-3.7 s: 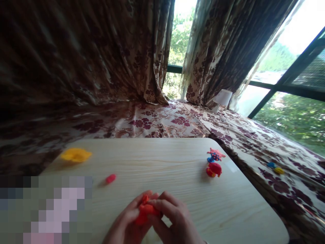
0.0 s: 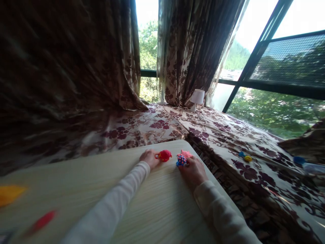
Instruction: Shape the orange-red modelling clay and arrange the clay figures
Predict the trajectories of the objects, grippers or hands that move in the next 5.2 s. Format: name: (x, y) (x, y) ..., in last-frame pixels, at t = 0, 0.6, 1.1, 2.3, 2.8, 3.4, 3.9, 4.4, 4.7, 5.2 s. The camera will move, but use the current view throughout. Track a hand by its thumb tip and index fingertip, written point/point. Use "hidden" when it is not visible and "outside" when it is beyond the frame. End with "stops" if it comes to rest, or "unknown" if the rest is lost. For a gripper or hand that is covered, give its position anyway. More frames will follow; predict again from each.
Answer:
orange-red lump of modelling clay: hidden hidden (149, 167) outside outside outside outside outside outside outside
left hand: (161, 156)/(160, 152) (165, 153)/(164, 150) (150, 156)/(151, 153) outside outside outside outside outside outside/(85, 241) (59, 232)/outside
right hand: (180, 166)/(183, 164) (179, 167)/(180, 166) (176, 190)/(172, 183) outside outside/(74, 231) outside outside outside outside outside

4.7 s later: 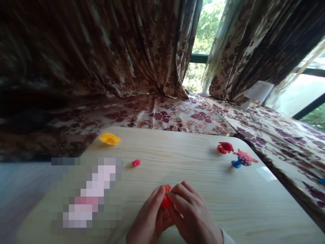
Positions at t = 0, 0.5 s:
left hand: (164, 187)/(171, 187) (158, 173)/(170, 188)
right hand: (166, 202)/(164, 207) (171, 205)/(168, 184)

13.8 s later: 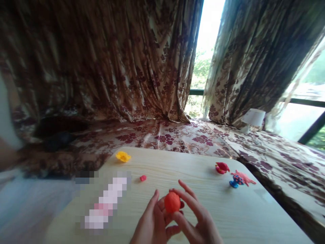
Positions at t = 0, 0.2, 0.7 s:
orange-red lump of modelling clay: (172, 202) (176, 221) outside
left hand: (163, 189)/(176, 194) (171, 208)/(180, 206) (161, 243)/outside
right hand: (175, 211)/(171, 191) (180, 229)/(176, 205) outside

